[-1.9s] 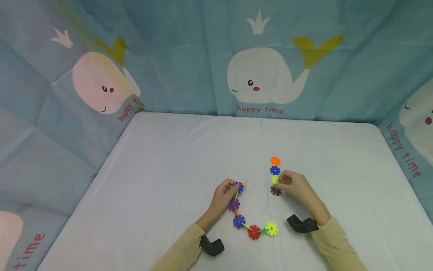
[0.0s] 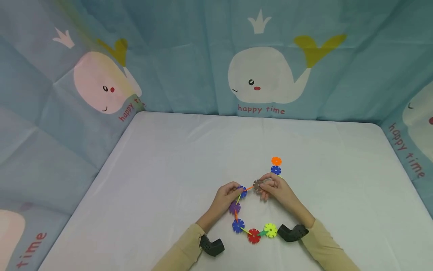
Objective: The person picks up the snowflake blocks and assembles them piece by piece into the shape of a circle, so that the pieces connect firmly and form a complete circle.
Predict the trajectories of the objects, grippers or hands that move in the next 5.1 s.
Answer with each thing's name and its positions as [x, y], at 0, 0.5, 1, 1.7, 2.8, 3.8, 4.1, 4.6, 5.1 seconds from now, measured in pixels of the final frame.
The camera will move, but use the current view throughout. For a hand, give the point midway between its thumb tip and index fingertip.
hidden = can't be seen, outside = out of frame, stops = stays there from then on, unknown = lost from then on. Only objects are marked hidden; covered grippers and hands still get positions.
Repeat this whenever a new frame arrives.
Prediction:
multicolored snowflake block chain: [238, 224] [238, 226] [237, 230] [239, 234] [244, 231] stops
brown snowflake block: [258, 186] [256, 188] [249, 185] [248, 191] [243, 185] [245, 188] stops
yellow-green snowflake block: [277, 179] [277, 179] [277, 179] [277, 180] [260, 185] [255, 188] [254, 189] stops
right hand: [256, 184] [257, 189] [251, 187] [275, 181] [258, 187] [253, 191] stops

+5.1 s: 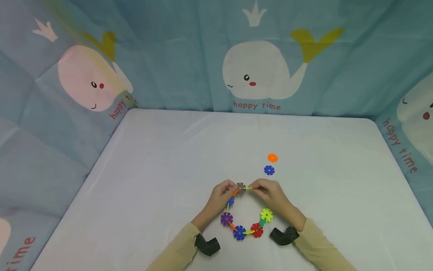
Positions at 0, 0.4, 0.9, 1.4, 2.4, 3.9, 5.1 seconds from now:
multicolored snowflake block chain: [239, 232] [253, 224] [259, 224] [259, 224] [265, 230] stops
brown snowflake block: [240, 187] [232, 180] [237, 185] [239, 187] [236, 200] stops
yellow-green snowflake block: [248, 188] [236, 178] [242, 182] [246, 184] [241, 194] stops
blue snowflake block: [269, 170] [269, 171] [265, 177] [254, 181] [246, 188] stops
orange snowflake block: [272, 157] [272, 157] [272, 157] [272, 157] [272, 157] [254, 186] [254, 187]
left hand: [235, 190] [228, 183] [233, 188] [236, 190] stops
right hand: [247, 192] [263, 177] [263, 177] [253, 180] [245, 184] [250, 188] [252, 188]

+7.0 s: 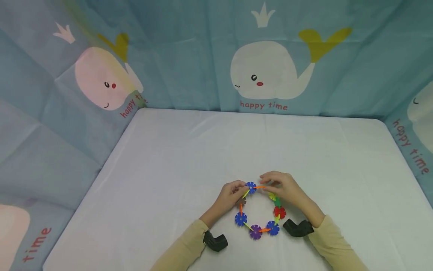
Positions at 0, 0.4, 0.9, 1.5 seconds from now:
right hand: [259, 187] [267, 191] [265, 186] unknown

